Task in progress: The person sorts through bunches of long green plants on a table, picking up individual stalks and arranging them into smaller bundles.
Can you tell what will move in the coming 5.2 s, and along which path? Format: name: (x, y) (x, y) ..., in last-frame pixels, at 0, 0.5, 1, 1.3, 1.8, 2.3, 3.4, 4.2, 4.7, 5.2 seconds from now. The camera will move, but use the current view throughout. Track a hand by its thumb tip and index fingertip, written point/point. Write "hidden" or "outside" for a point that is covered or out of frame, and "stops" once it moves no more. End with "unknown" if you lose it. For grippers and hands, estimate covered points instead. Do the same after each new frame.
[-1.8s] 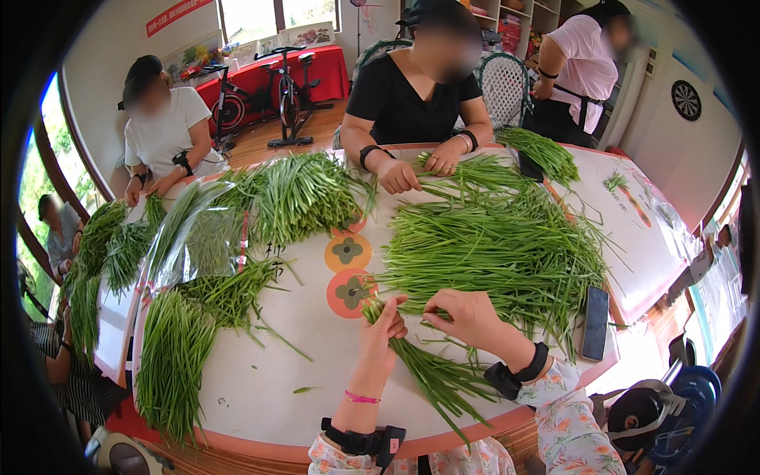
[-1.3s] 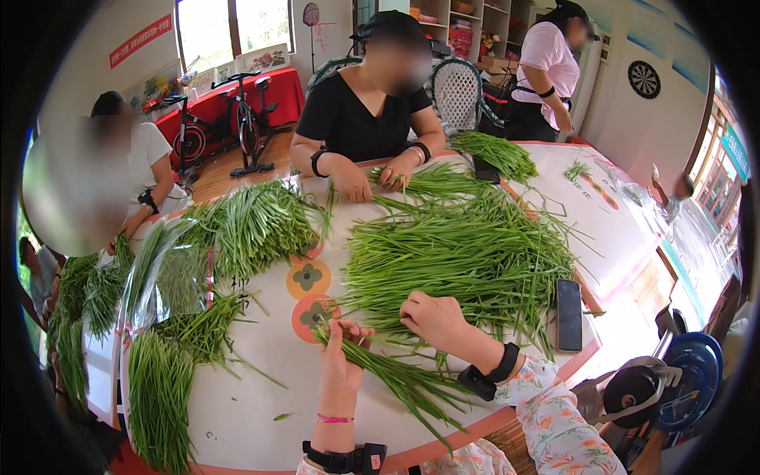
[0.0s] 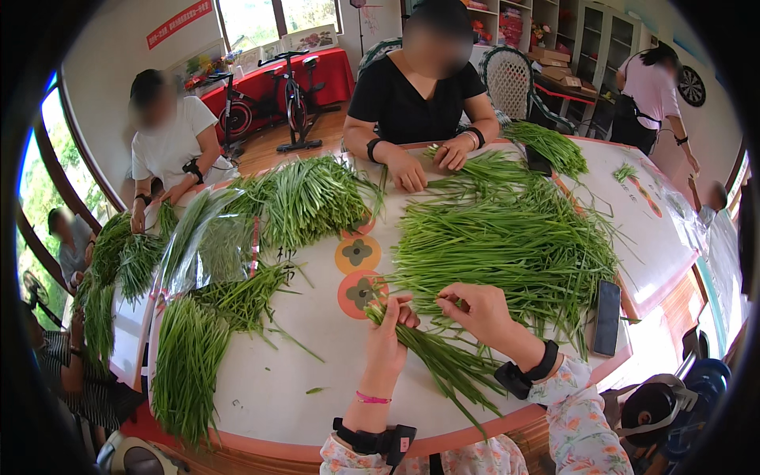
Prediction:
bunch of green chives: (435, 351) (437, 350) (405, 349) (410, 364) (413, 365) (425, 367) (328, 398) (139, 387) (159, 352) (181, 363)
left hand: (391, 297)/(406, 298) (379, 295)/(392, 301) (332, 295)/(339, 303) (356, 296)/(366, 300) (377, 299)/(385, 300) (402, 300)/(410, 299) (246, 346)/(258, 342) (125, 297)/(129, 306) (142, 286)/(136, 293) (202, 309)/(169, 298)
right hand: (442, 304)/(445, 297) (459, 299)/(469, 295) (466, 322)/(463, 323) (461, 305)/(463, 297) (455, 309)/(457, 303) (440, 309)/(443, 302) (629, 232)/(599, 268) (657, 272)/(594, 316) (525, 272)/(495, 291) (461, 281)/(451, 294)

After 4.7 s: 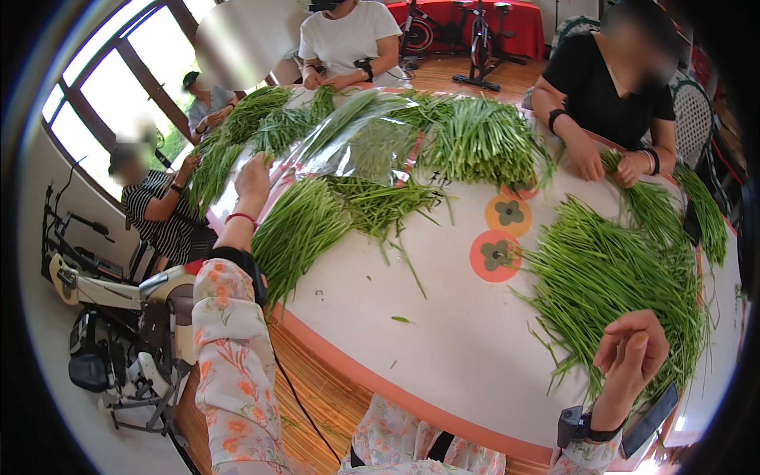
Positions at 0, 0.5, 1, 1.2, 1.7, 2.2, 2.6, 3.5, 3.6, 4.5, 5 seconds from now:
bunch of green chives: (264, 223) (281, 240) hidden hidden hidden hidden hidden hidden hidden hidden hidden
left hand: (271, 161)/(263, 164) (326, 200)/(296, 179) (306, 372)/(298, 383) (309, 439)/(309, 452) (324, 406)/(333, 417) (325, 406)/(333, 416) (326, 408)/(333, 419) (326, 414)/(333, 424) (326, 414)/(333, 424) (326, 420)/(331, 430) (323, 433)/(328, 443)
right hand: (645, 335)/(609, 332) (590, 303)/(571, 307) (588, 311)/(567, 312) (589, 314)/(567, 316) (611, 315)/(587, 316) (614, 321)/(591, 322) (615, 319)/(592, 323) (591, 301)/(586, 304) (581, 297)/(588, 289) (576, 305)/(588, 291) (567, 301)/(573, 296)

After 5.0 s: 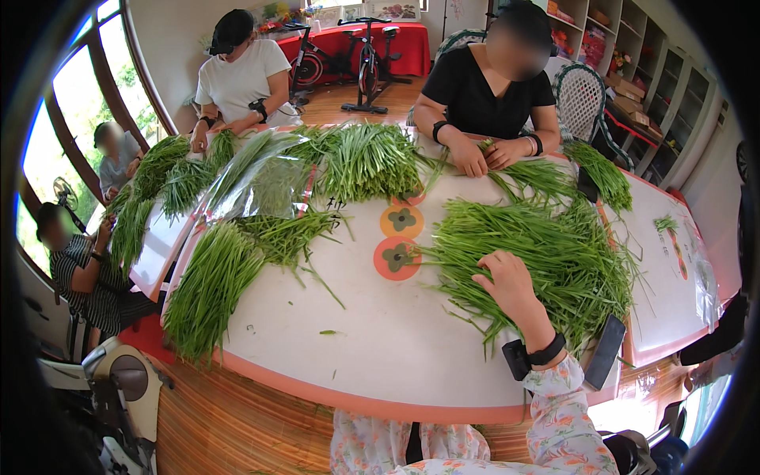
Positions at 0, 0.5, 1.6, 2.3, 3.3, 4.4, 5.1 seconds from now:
left hand: (298, 463)/(307, 472) (335, 387)/(341, 384) (422, 258)/(437, 260) (417, 249)/(430, 252) (431, 253)/(441, 253) (425, 257)/(435, 256) (403, 246)/(411, 250)
right hand: (480, 278)/(484, 273) (471, 267)/(474, 265) (464, 269)/(463, 262) (470, 280)/(477, 286) (457, 272)/(456, 273) (472, 265)/(465, 269) (466, 284)/(471, 282)

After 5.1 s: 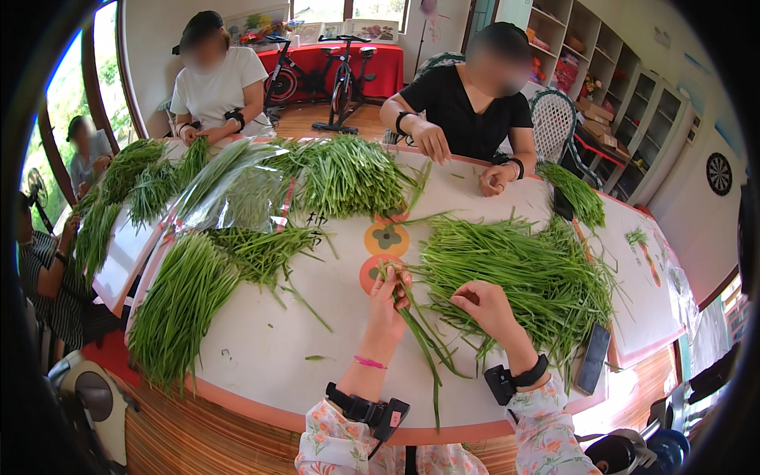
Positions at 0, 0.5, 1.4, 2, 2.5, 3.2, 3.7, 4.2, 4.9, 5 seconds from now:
left hand: (391, 266)/(400, 269) (412, 272)/(426, 271) (393, 267)/(402, 278) (403, 269)/(415, 279) (421, 280)/(419, 276) (404, 272)/(414, 271) (352, 260)/(367, 252) (385, 266)/(404, 268) (379, 266)/(385, 279) (381, 266)/(389, 275)
right hand: (454, 302)/(458, 300) (453, 294)/(458, 289) (453, 304)/(459, 301) (440, 309)/(446, 304) (448, 298)/(451, 294) (443, 297)/(449, 292) (446, 301)/(452, 297) (452, 293)/(456, 288) (453, 319)/(461, 314) (455, 321)/(463, 314)

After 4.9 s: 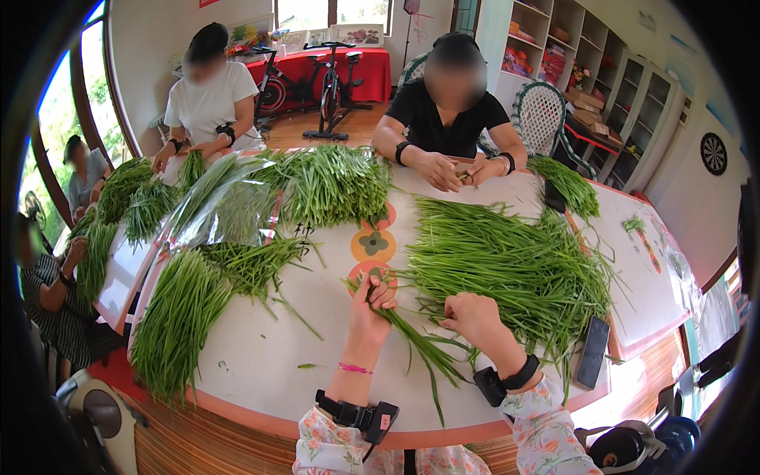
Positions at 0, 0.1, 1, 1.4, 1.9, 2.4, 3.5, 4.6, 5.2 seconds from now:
small bunch of green chives: (410, 334) (409, 333) (414, 340) (411, 342) (416, 329) (412, 345) (416, 355) (416, 348) (417, 362)
left hand: (365, 272)/(372, 284) (368, 272)/(375, 281) (383, 275)/(393, 288) (403, 279)/(406, 283) (376, 274)/(383, 282) (401, 279)/(405, 283) (431, 296)/(436, 297) (401, 278)/(407, 291) (428, 296)/(426, 298)
right hand: (445, 321)/(452, 315) (446, 323)/(454, 315) (437, 317)/(441, 311) (442, 298)/(445, 295) (445, 306)/(450, 301) (449, 301)/(453, 299) (440, 305)/(443, 302) (474, 302)/(476, 297) (469, 306)/(471, 302)

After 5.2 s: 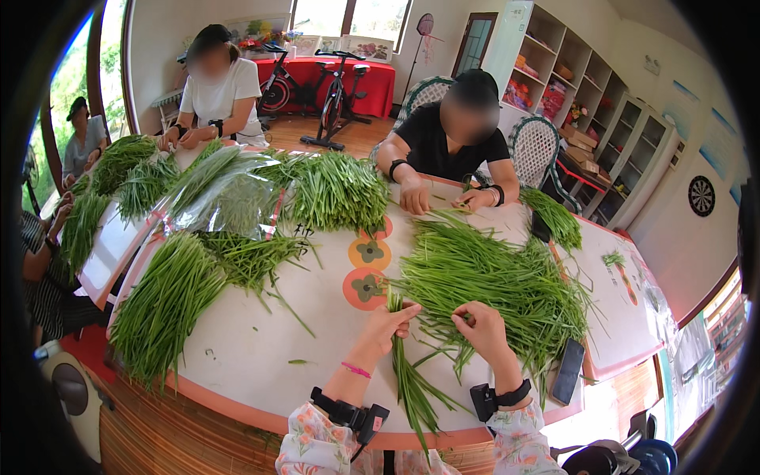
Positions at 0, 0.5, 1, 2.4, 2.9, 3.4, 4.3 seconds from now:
small bunch of green chives: (403, 368) (407, 359) (416, 342) (409, 353) (403, 358) (402, 361) (408, 357)
left hand: (418, 306)/(415, 307) (416, 305)/(419, 297) (383, 282)/(395, 285) (387, 287)/(397, 293) (407, 294)/(415, 302) (413, 300)/(408, 310) (405, 292)/(414, 298)
right hand: (456, 318)/(458, 315) (447, 329)/(449, 323) (455, 331)/(457, 325) (450, 332)/(456, 328) (426, 352)/(438, 345) (433, 340)/(438, 337) (433, 339)/(437, 338)

